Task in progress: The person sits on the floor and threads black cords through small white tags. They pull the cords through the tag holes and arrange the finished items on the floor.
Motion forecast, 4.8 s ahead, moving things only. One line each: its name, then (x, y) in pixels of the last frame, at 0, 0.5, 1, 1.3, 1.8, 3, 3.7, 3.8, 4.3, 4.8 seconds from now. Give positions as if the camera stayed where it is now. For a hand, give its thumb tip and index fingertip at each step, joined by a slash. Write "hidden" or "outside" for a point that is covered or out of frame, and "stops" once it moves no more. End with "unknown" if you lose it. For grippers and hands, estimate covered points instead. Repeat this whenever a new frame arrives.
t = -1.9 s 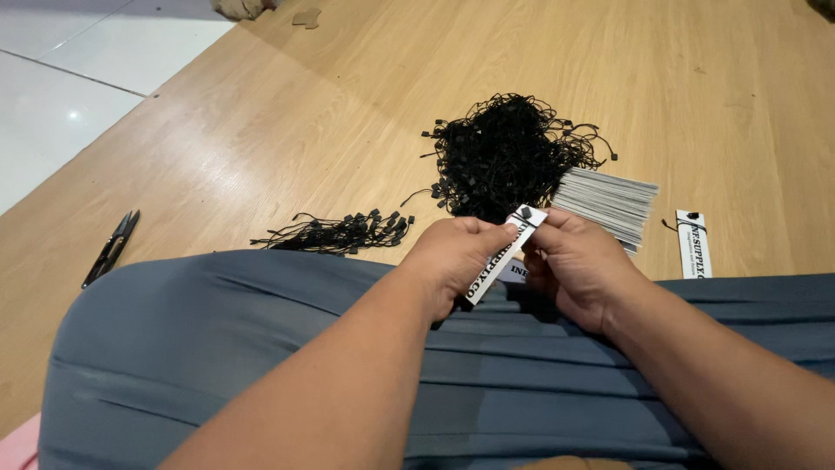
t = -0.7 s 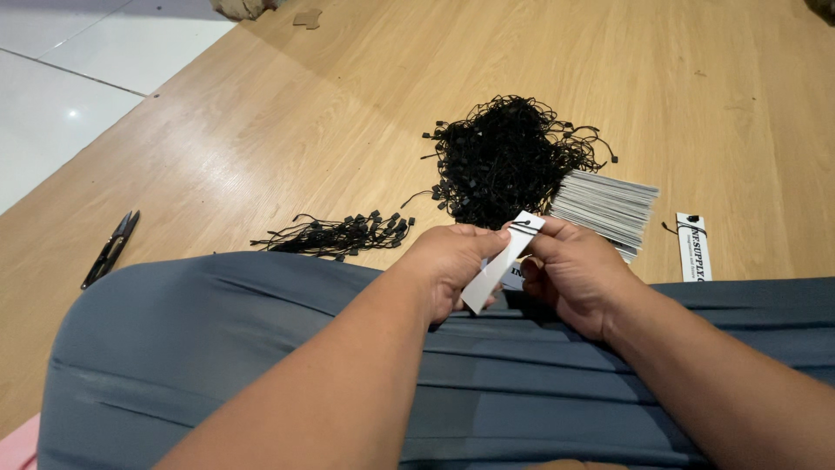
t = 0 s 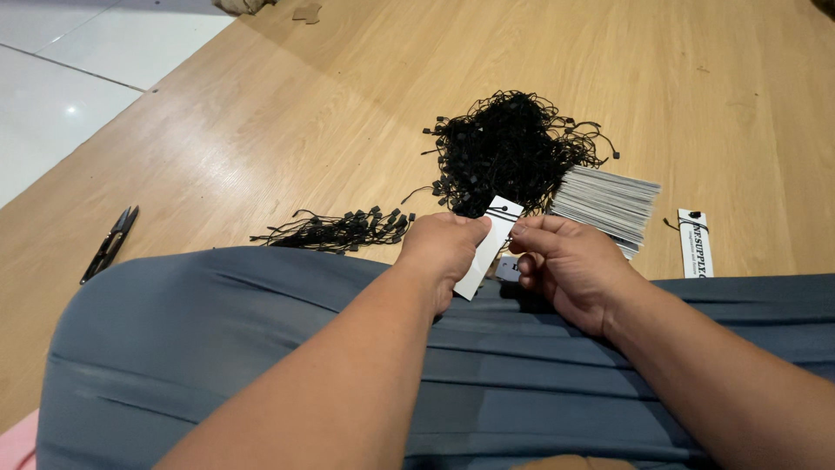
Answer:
white printed tag with black cord: (489, 247) (491, 244) (489, 257) (492, 255) (509, 256) (579, 252) (686, 264) (687, 259) (677, 252) (677, 252)
white printed tag: hidden hidden hidden hidden hidden (593, 286) (593, 286) (593, 286) (558, 279) (561, 251)
left hand: (496, 217)/(488, 231) (505, 220)/(495, 230) (507, 230)/(502, 223) (513, 230)/(504, 227) (521, 231)/(514, 221) (554, 285)/(539, 261) (588, 330)/(569, 317) (582, 328)/(564, 313) (551, 309)/(542, 312) (542, 275)/(516, 291)
right hand: (508, 231)/(508, 233) (510, 230)/(512, 234) (509, 238)/(510, 242) (506, 239)/(507, 242) (516, 232)/(515, 232) (578, 225)/(586, 232) (701, 240)/(692, 234) (701, 233)/(705, 220) (546, 300)/(545, 272) (540, 259)/(542, 248)

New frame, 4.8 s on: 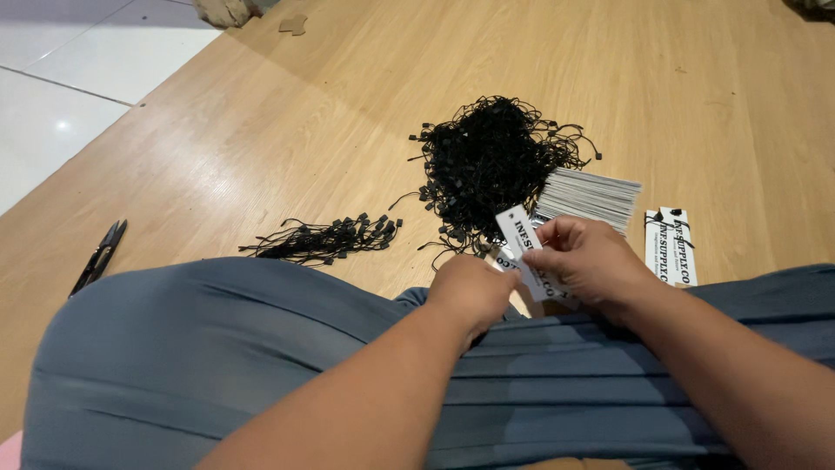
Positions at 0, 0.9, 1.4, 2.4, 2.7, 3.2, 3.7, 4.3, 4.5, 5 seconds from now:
white printed tag: (530, 252) (369, 229) (457, 267) (470, 257) (486, 258) (491, 261) (479, 260) (523, 230) (518, 232) (463, 269)
black cord with plastic lock: hidden hidden (473, 229) (481, 233) hidden hidden hidden (505, 217) (504, 225) hidden
left hand: (525, 277)/(501, 293) (410, 244)/(415, 251) (463, 236)/(469, 226) (469, 236)/(475, 225) (474, 231)/(484, 214) (483, 233)/(487, 231) (441, 230)/(451, 245) (513, 249)/(497, 254) (503, 267)/(492, 258) (452, 216)/(460, 227)
right hand: (522, 261)/(524, 250) (442, 252)/(440, 239) (482, 229)/(478, 233) (490, 232)/(491, 237) (491, 228)/(486, 231) (483, 229)/(475, 235) (459, 249)/(455, 238) (512, 203)/(504, 205) (507, 224)/(504, 215) (470, 235)/(460, 236)

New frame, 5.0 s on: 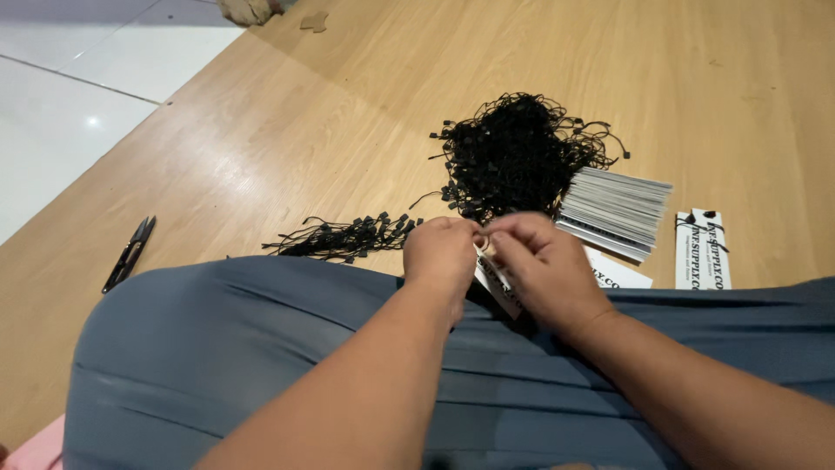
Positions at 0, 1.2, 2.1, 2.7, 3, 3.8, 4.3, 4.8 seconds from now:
white printed tag: (496, 281) (485, 299) (476, 280) (457, 265) (498, 279) (485, 269) (482, 267) (490, 273)
black cord with plastic lock: hidden hidden hidden (497, 258) (500, 253) (510, 242) (508, 237) (501, 233)
left hand: (477, 219)/(484, 231) (449, 275)/(448, 276) (466, 217)/(464, 229) (463, 214)/(452, 221) (520, 233)/(520, 250) (485, 245)/(492, 227) (479, 223)/(492, 218) (489, 223)/(512, 231)
right hand: (495, 239)/(484, 240) (424, 235)/(420, 224) (475, 250)/(476, 248) (544, 250)/(542, 248) (502, 235)/(491, 236) (517, 245)/(514, 249) (509, 222)/(507, 219) (503, 226)/(498, 228)

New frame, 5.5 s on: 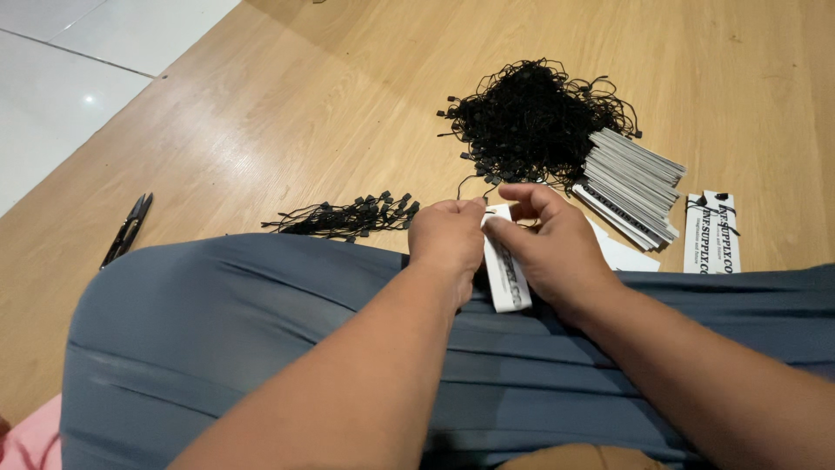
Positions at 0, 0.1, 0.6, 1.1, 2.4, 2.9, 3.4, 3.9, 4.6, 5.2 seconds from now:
white printed tag: (505, 258) (511, 263) (547, 256) (496, 238) (489, 232) (498, 231) (504, 238) (493, 230) (494, 232) (490, 247)
black cord with plastic lock: (491, 211) (496, 210) (525, 203) (521, 210) (508, 204) (518, 203) (514, 197) (510, 190) (509, 195) (510, 198)
left hand: (484, 201)/(487, 211) (493, 197)/(496, 214) (550, 228)/(537, 210) (492, 233)/(495, 216) (484, 210)/(495, 195) (491, 205)/(491, 183) (506, 209)/(502, 199) (487, 199)/(492, 185) (497, 186)/(508, 199) (509, 183)/(525, 209)
right hand: (488, 224)/(497, 195) (477, 227)/(481, 200) (540, 189)/(536, 184) (528, 194)/(521, 191) (524, 209)/(527, 175) (520, 201)/(514, 198) (529, 200)/(518, 195) (528, 198)/(519, 193) (518, 207)/(518, 208) (504, 197)/(505, 206)

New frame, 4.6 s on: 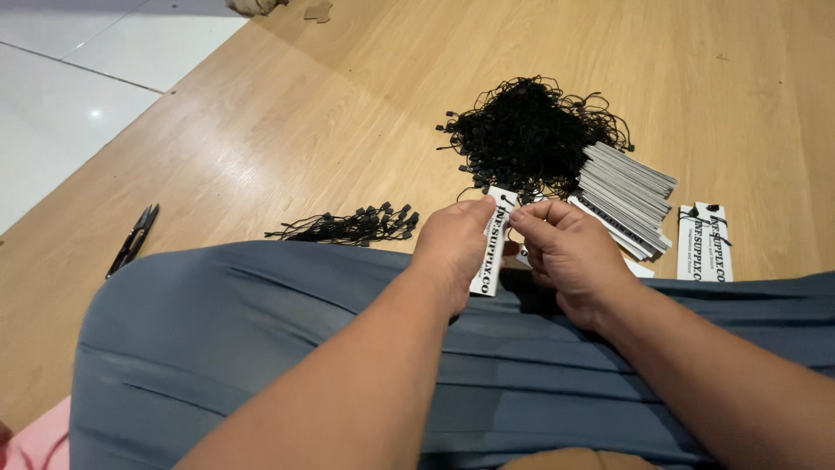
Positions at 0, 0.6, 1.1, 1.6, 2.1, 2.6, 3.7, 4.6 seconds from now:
white printed tag: (492, 242) (488, 255) (497, 254) (508, 250) (513, 253) (494, 259) (505, 259) (511, 249)
black cord with plastic lock: (506, 206) (507, 208) (504, 210) (499, 209) (505, 211) (491, 218) (495, 215) (505, 212)
left hand: (495, 197)/(505, 210) (506, 194)/(522, 220) (503, 202)/(509, 210) (482, 205)/(488, 205) (485, 206)/(490, 205) (490, 215)/(494, 210) (487, 194)/(491, 206) (500, 204)/(492, 201)
right hand: (514, 217)/(515, 219) (501, 208)/(502, 216) (507, 218)/(508, 220) (511, 213)/(513, 212) (527, 204)/(524, 200) (494, 221)/(492, 221) (504, 224)/(503, 223) (507, 217)/(505, 223)

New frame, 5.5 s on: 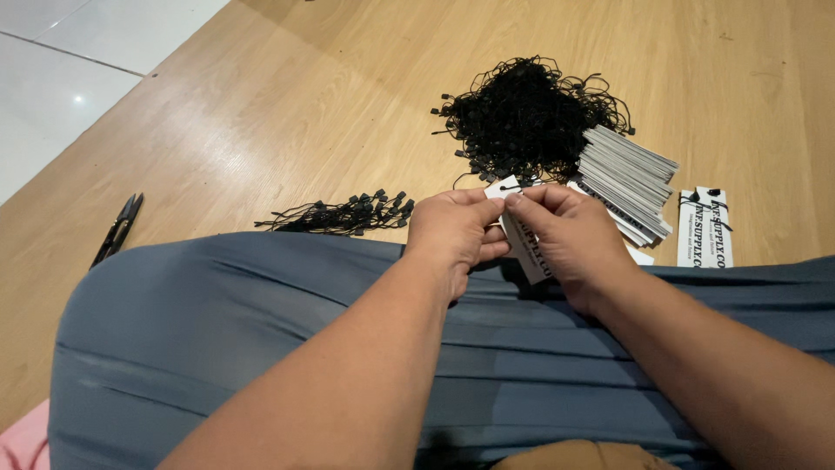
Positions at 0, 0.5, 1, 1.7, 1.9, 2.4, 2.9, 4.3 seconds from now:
white printed tag: (522, 234) (706, 214) (688, 226) stops
black cord with plastic lock: (511, 188) (713, 169) (699, 189) stops
left hand: (503, 199)/(495, 197) (480, 207)/(480, 211) (505, 226)/(500, 237) (459, 237)/(439, 231) (460, 242)/(428, 231) (439, 229)/(434, 228) (456, 225)/(451, 229) (520, 241)/(517, 250)
right hand: (507, 200)/(504, 203) (717, 198)/(723, 200) (715, 204)/(722, 196) (501, 249)/(501, 229) (513, 247)/(513, 226) (520, 244)/(517, 224) (503, 248)/(495, 224) (530, 250)/(503, 213)

